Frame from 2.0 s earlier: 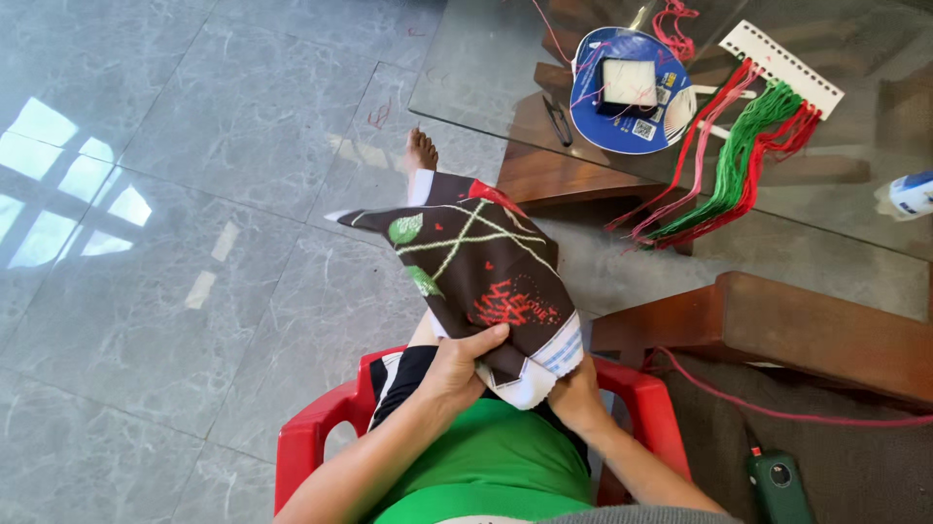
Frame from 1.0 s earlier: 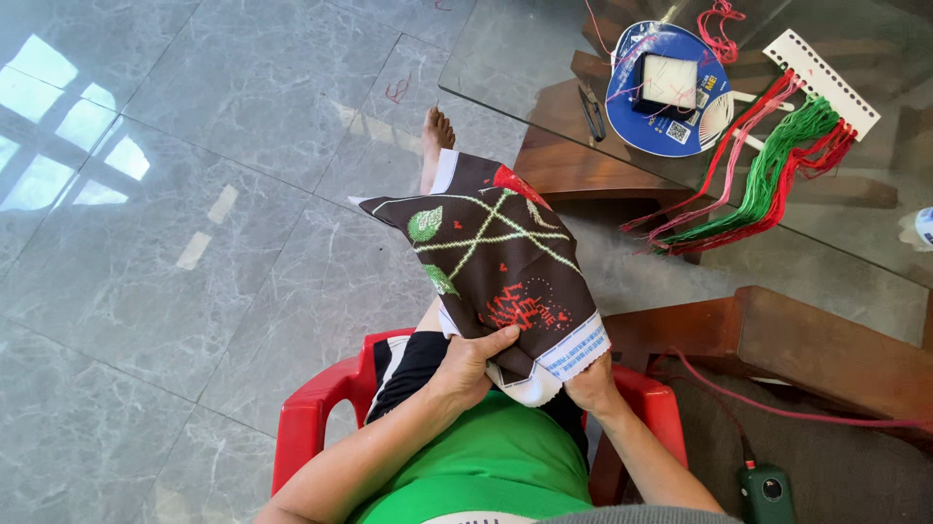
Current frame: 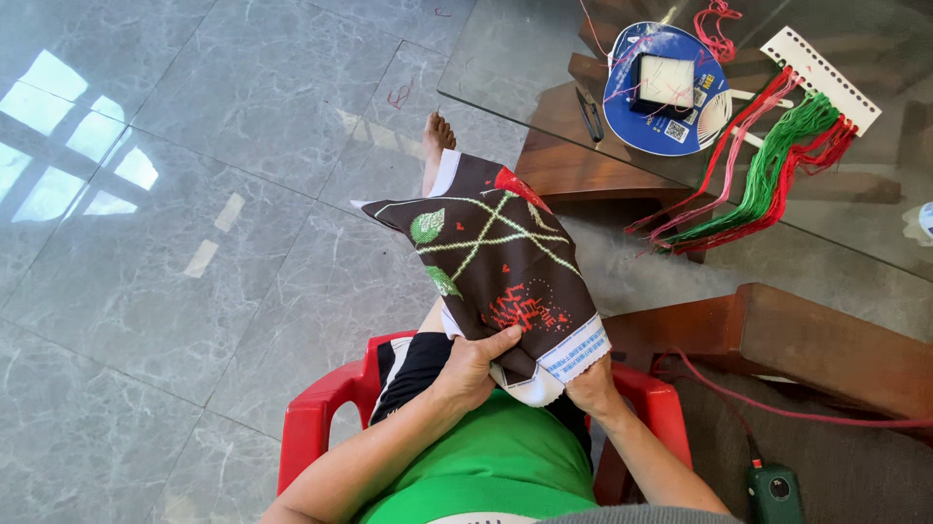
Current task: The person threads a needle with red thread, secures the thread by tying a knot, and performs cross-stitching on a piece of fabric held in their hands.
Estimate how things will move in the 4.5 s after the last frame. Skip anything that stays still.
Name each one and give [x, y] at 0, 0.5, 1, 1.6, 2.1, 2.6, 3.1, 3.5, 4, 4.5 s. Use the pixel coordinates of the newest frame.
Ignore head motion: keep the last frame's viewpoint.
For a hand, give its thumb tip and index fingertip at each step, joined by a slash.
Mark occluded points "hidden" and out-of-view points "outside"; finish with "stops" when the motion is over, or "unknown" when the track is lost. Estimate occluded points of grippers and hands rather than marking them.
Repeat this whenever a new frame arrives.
needle with red thread: hidden hidden hidden hidden [514, 320] [504, 325] [754, 303] [511, 325] [672, 241] [518, 298]
left hand: [526, 327]/[514, 301] [525, 327]/[515, 304] [524, 329]/[513, 303] [524, 330]/[512, 303] [507, 328]/[500, 302] [508, 330]/[496, 309] [509, 330]/[494, 303] [511, 327]/[497, 300] [499, 328]/[490, 295] [509, 298]/[501, 287]
right hand: [591, 427]/[576, 409] [593, 427]/[581, 411] [597, 427]/[587, 415] [575, 353]/[567, 346] [607, 379]/[600, 365] [513, 326]/[510, 328] [605, 298]/[604, 286] [518, 334]/[509, 322] [723, 219]/[750, 203] [520, 297]/[516, 294]

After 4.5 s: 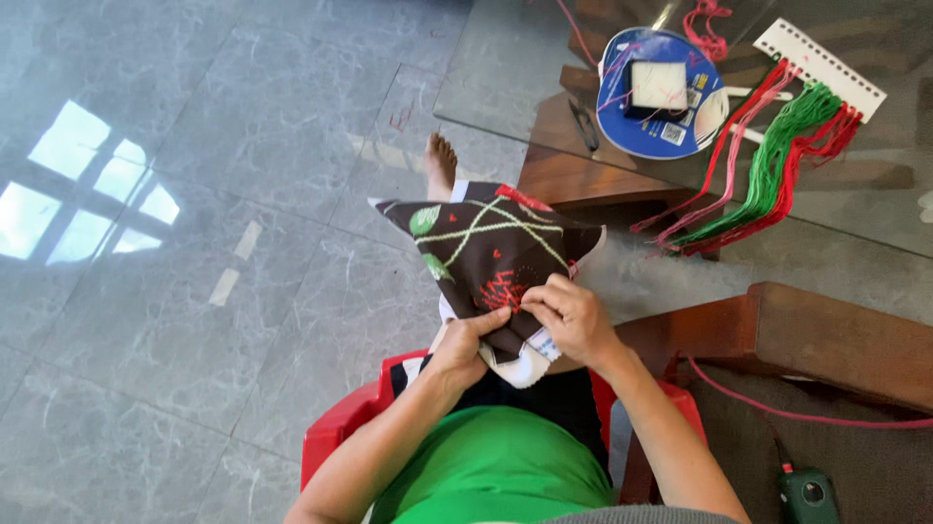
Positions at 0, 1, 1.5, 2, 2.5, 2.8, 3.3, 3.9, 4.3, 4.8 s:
needle with red thread: [522, 306] [533, 328] stops
left hand: [514, 306]/[506, 296] [529, 321]/[517, 300] stops
right hand: [524, 304]/[520, 302] [548, 337]/[540, 333] [549, 333]/[538, 328] [549, 334]/[538, 329] [549, 330]/[538, 327] stops

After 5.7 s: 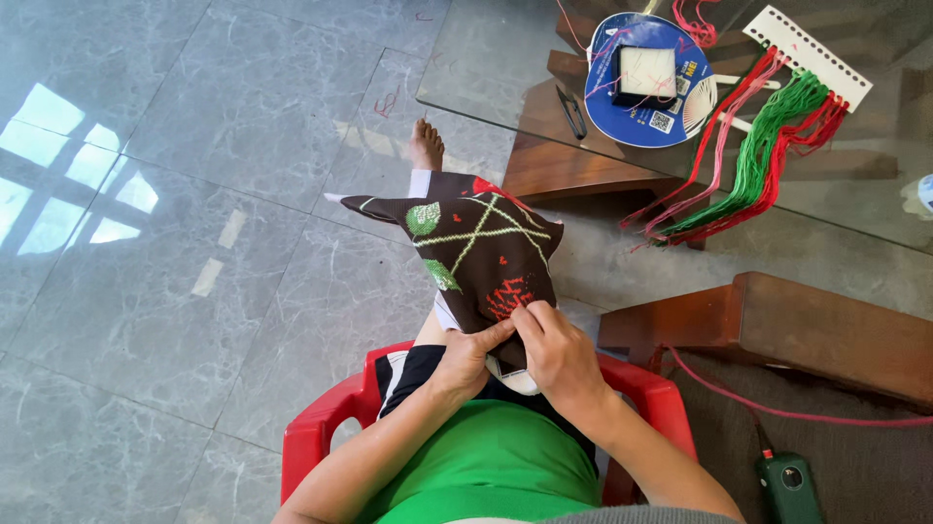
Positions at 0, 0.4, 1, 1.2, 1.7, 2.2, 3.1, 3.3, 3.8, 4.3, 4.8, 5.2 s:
needle with red thread: [518, 307] [551, 287] [646, 238] [524, 295] [498, 307] [683, 242] [507, 322] [505, 320] [512, 325] [509, 340] [535, 349] [525, 337]
left hand: [525, 319]/[509, 295] [524, 318]/[509, 293] [483, 320]/[478, 290] [491, 314]/[482, 293] [494, 317]/[485, 294] [487, 320]/[479, 290] [502, 324]/[496, 306] [503, 326]/[497, 306] [500, 321]/[493, 303] [507, 328]/[499, 310] [508, 331]/[504, 310] [514, 332]/[509, 316]
right hand: [525, 323]/[517, 314] [573, 288]/[562, 296] [853, 182]/[825, 167] [537, 289]/[527, 285] [501, 306]/[504, 306] [795, 210]/[785, 192] [510, 322]/[510, 321] [508, 321]/[510, 319] [515, 335]/[515, 335] [512, 341]/[517, 335] [544, 363]/[536, 352] [536, 348]/[533, 336]

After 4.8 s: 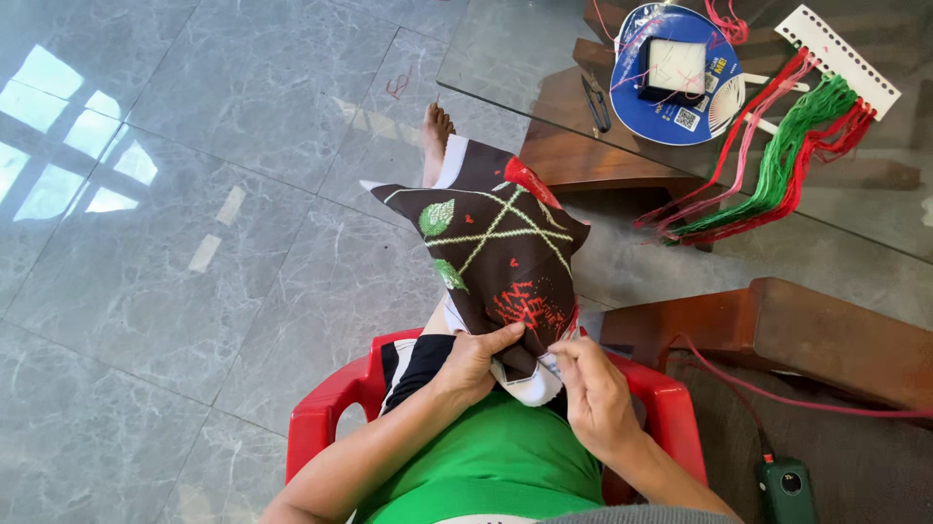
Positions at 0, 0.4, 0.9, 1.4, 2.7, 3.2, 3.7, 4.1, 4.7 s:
needle with red thread: [551, 346] [540, 333] [539, 333] [540, 333] [537, 335] [546, 339] [539, 299] [531, 304] [527, 324]
left hand: [522, 326]/[518, 304] [527, 328]/[523, 310] [527, 329]/[522, 307] [528, 330]/[523, 309] [529, 330]/[532, 316] [537, 335]/[535, 324] [524, 293]/[515, 276] [522, 294]/[522, 289] [520, 320]/[516, 306]
right hand: [560, 361]/[552, 349] [551, 345]/[549, 332] [550, 345]/[545, 334] [553, 344]/[545, 334] [548, 345]/[543, 334] [558, 350]/[551, 342] [554, 311]/[546, 302] [539, 311]/[534, 308] [538, 335]/[528, 329]

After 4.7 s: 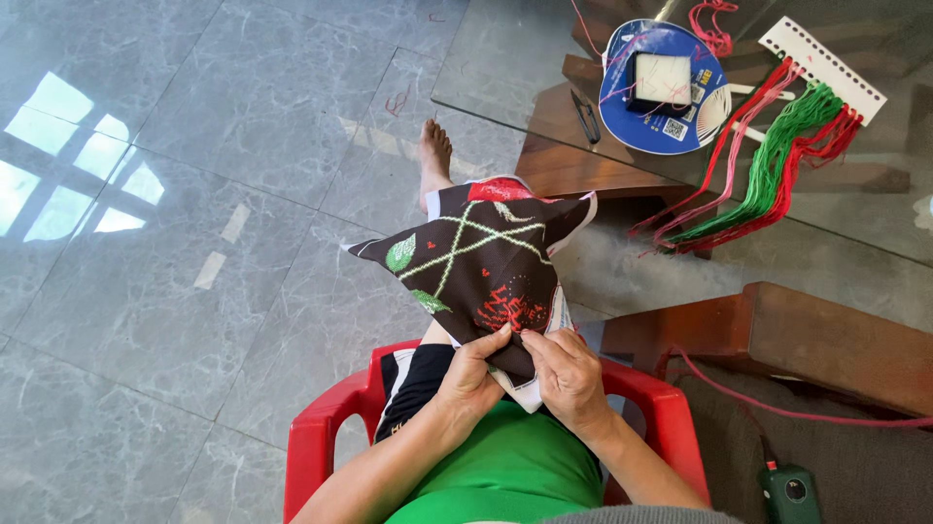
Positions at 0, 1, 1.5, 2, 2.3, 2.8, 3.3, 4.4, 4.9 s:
needle with red thread: [519, 330] [518, 334] [519, 333] [523, 336] [533, 340] [527, 321] [521, 290] [599, 268] [622, 266]
left hand: [514, 329]/[511, 314] [517, 328]/[508, 312] [516, 331]/[511, 318] [517, 329]/[509, 310] [520, 332]/[507, 307] [528, 332]/[510, 302] [531, 330]/[516, 308] [514, 325]/[499, 307] [505, 322]/[492, 308]
right hand: [530, 342]/[520, 336] [529, 338]/[520, 334] [530, 340]/[521, 335] [529, 340]/[532, 332] [542, 345]/[546, 336] [533, 329]/[531, 321] [528, 273]/[528, 281] [668, 212]/[653, 210] [555, 255]/[553, 269]

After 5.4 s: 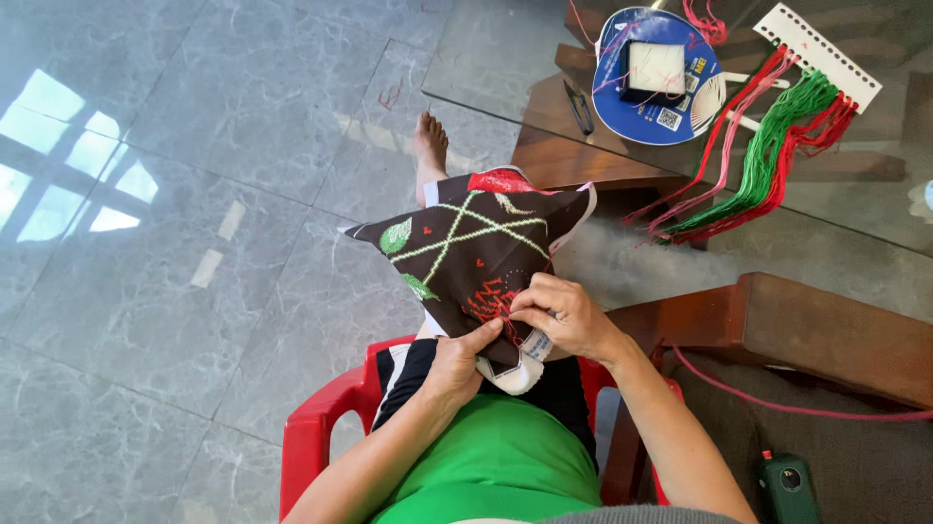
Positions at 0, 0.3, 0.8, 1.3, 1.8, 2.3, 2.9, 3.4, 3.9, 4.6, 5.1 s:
needle with red thread: [510, 317] [535, 273] [540, 345] [508, 361] [534, 268] [548, 285] [503, 303] [505, 312] [507, 311] [541, 300] [513, 311]
left hand: [506, 316]/[492, 298] [508, 320]/[492, 298] [504, 319]/[495, 298] [503, 320]/[499, 301] [518, 326]/[502, 303] stops
right hand: [512, 313]/[509, 312] [547, 261]/[547, 262] [547, 355]/[553, 368] [522, 394]/[530, 397] [546, 253]/[546, 258] [563, 291]/[556, 278] [523, 315]/[510, 309] [513, 316]/[507, 312] [512, 315]/[512, 312] [552, 310]/[547, 296] [517, 312]/[516, 311]

